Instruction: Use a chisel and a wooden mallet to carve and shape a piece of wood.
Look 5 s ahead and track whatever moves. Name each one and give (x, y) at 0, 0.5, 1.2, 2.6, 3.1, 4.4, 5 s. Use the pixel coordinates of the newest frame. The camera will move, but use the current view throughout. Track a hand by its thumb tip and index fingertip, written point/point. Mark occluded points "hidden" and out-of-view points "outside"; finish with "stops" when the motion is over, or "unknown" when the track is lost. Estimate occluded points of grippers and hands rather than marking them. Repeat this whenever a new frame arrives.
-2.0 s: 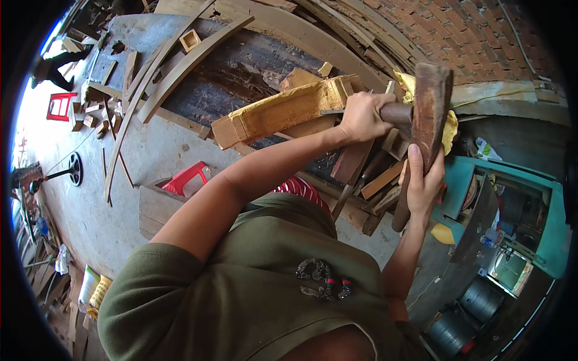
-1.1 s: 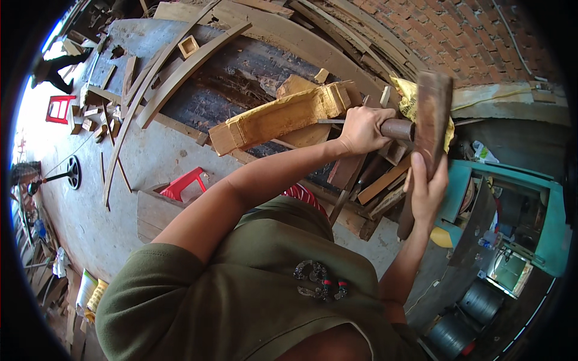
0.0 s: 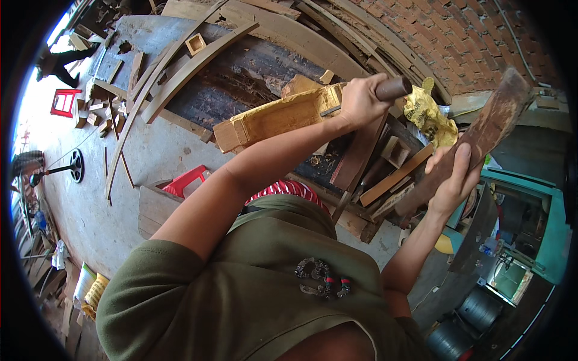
chisel with round wooden handle: (366, 97) (367, 112) (373, 106) (375, 116) (372, 107) (363, 90) (372, 116)
dark wooden club mallet: (470, 152) (421, 128) (479, 161) (456, 148) (456, 132) (435, 152) (458, 147)
left hand: (391, 98)/(387, 87) (393, 118)/(388, 107) (398, 107)/(389, 99) (401, 126)/(401, 111) (402, 111)/(399, 97) (395, 83)/(386, 76) (400, 123)/(400, 109)
right hand: (467, 145)/(462, 134) (412, 131)/(420, 122) (485, 157)/(471, 140) (449, 147)/(447, 135) (450, 130)/(442, 125) (427, 154)/(427, 147) (455, 148)/(448, 136)

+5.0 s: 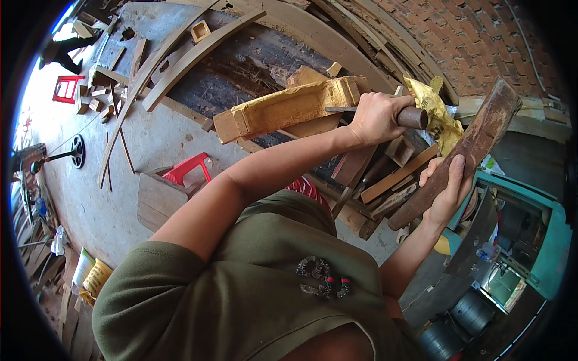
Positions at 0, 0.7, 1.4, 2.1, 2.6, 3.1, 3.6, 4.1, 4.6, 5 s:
chisel with round wooden handle: (379, 114) (381, 107) (372, 95) (374, 110) (337, 57) (358, 78) (376, 121) (380, 125) stops
dark wooden club mallet: (466, 155) (436, 137) (428, 141) (430, 117) (424, 142) (409, 152) (426, 162) (445, 163) (465, 165) (435, 152)
left hand: (408, 124)/(409, 109) (409, 115)/(409, 98) (400, 101)/(395, 87) (400, 122)/(399, 105) (368, 53)/(360, 55) (393, 87)/(378, 83) (403, 143)/(397, 121) (402, 140)/(404, 122) (404, 142)/(406, 127) (403, 143)/(403, 128)
right hand: (463, 156)/(457, 142) (430, 137)/(428, 131) (420, 145)/(418, 136) (410, 123)/(417, 115) (413, 140)/(412, 135) (397, 150)/(397, 148) (417, 158)/(416, 155) (440, 162)/(442, 151) (466, 162)/(469, 147) (426, 153)/(430, 145)

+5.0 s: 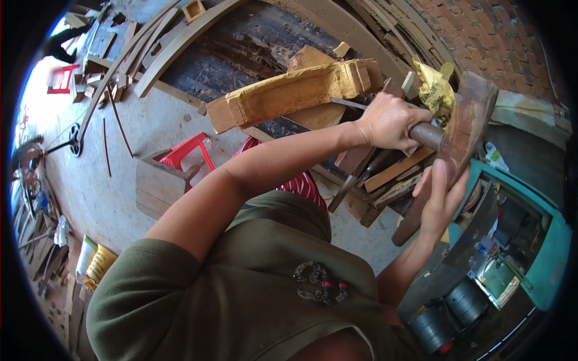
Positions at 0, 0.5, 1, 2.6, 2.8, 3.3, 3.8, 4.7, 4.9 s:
chisel with round wooden handle: (394, 121) (333, 50) (305, 54) (376, 83) (373, 75) (389, 105) (388, 107) (395, 102) (394, 103)
dark wooden club mallet: (452, 158) (433, 165) (410, 147) (437, 145) (448, 158) (455, 157) (447, 150) (455, 152) (453, 143)
left hand: (416, 140)/(418, 125) (370, 25)/(350, 34) (329, 28)/(320, 31) (407, 93)/(400, 81) (409, 79)/(405, 68) (424, 117)/(420, 103) (426, 124)/(419, 109) (422, 115)/(423, 96) (423, 119)/(424, 101)
right hand: (442, 159)/(446, 149) (426, 169)/(431, 153) (401, 150)/(402, 140) (434, 154)/(435, 142) (438, 160)/(438, 147) (450, 159)/(450, 149) (434, 153)/(438, 145) (449, 151)/(450, 141) (446, 144)/(447, 134)

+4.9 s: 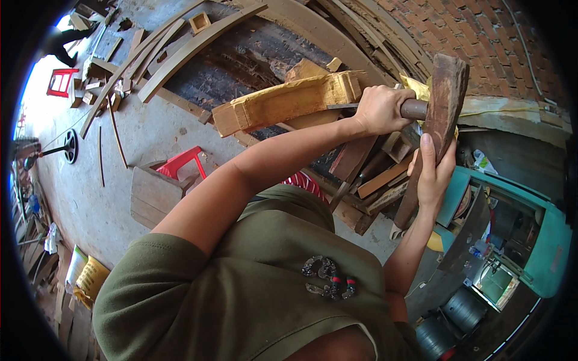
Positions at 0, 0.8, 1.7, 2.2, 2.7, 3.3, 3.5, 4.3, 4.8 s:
chisel with round wooden handle: (383, 107) (381, 91) (343, 51) (379, 91) (383, 119) (371, 76) (379, 92) (369, 72) (380, 98)
dark wooden club mallet: (437, 135) (465, 156) (417, 152) (457, 148) (442, 143) (434, 161) (477, 168) (425, 152) (460, 161)
left hand: (410, 120)/(410, 105) (406, 98)/(405, 84) (368, 43)/(359, 46) (404, 98)/(402, 85) (403, 133)/(406, 118) (399, 77)/(387, 74) (405, 98)/(401, 84) (395, 76)/(388, 71) (406, 103)/(401, 92)
right hand: (431, 136)/(432, 130) (466, 153)/(458, 136) (414, 149)/(412, 143) (459, 145)/(450, 137) (441, 145)/(439, 136) (433, 159)/(428, 153) (478, 166)/(467, 157) (418, 152)/(417, 144) (458, 163)/(452, 150)

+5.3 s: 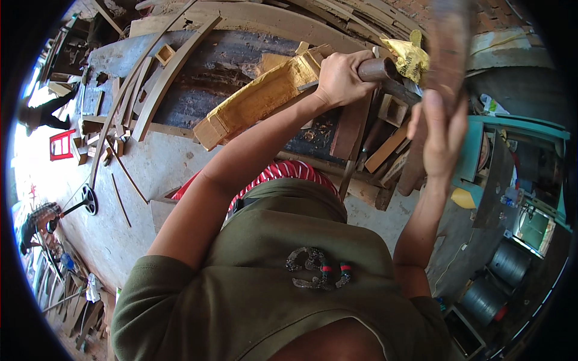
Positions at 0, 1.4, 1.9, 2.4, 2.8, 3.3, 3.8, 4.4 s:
chisel with round wooden handle: (349, 76) (339, 78) (312, 44) (338, 66) (334, 65) (321, 43) (350, 81) (308, 34)
dark wooden club mallet: (441, 90) (402, 88) (404, 102) (403, 81) (399, 85) (401, 102) (416, 87) (412, 99)
left hand: (380, 81)/(374, 66) (376, 79)/(366, 67) (337, 30)/(326, 34) (371, 63)/(362, 52) (364, 61)/(357, 51) (345, 29)/(336, 32) (380, 81)/(371, 71) (335, 18)/(326, 23)
right hand: (425, 93)/(422, 85) (388, 92)/(393, 87) (393, 103)/(395, 94) (391, 82)/(396, 78) (387, 90)/(388, 84) (395, 102)/(392, 97) (413, 89)/(408, 83) (404, 102)/(401, 94)

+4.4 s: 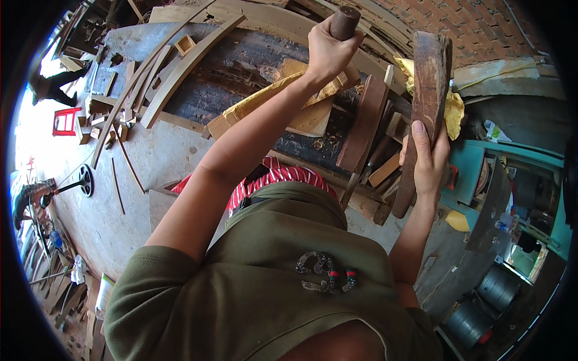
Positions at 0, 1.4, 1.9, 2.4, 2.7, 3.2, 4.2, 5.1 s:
chisel with round wooden handle: (334, 45) (357, 65) (371, 91) (369, 90) (361, 80) (341, 62) (359, 88) (365, 94)
dark wooden club mallet: (425, 119) (436, 108) (473, 105) (427, 100) (421, 94) (407, 110) (420, 123) (442, 119)
left hand: (362, 33)/(353, 37) (384, 62)/(376, 53) (396, 97)/(392, 84) (398, 96)/(396, 83) (391, 82)/(386, 67) (368, 52)/(362, 43) (387, 90)/(379, 80) (392, 100)/(387, 88)
right hand: (419, 121)/(416, 113) (432, 109)/(426, 104) (472, 102)/(456, 90) (422, 104)/(419, 103) (413, 99)/(412, 96) (402, 113)/(400, 105) (414, 127)/(413, 118) (430, 127)/(433, 111)

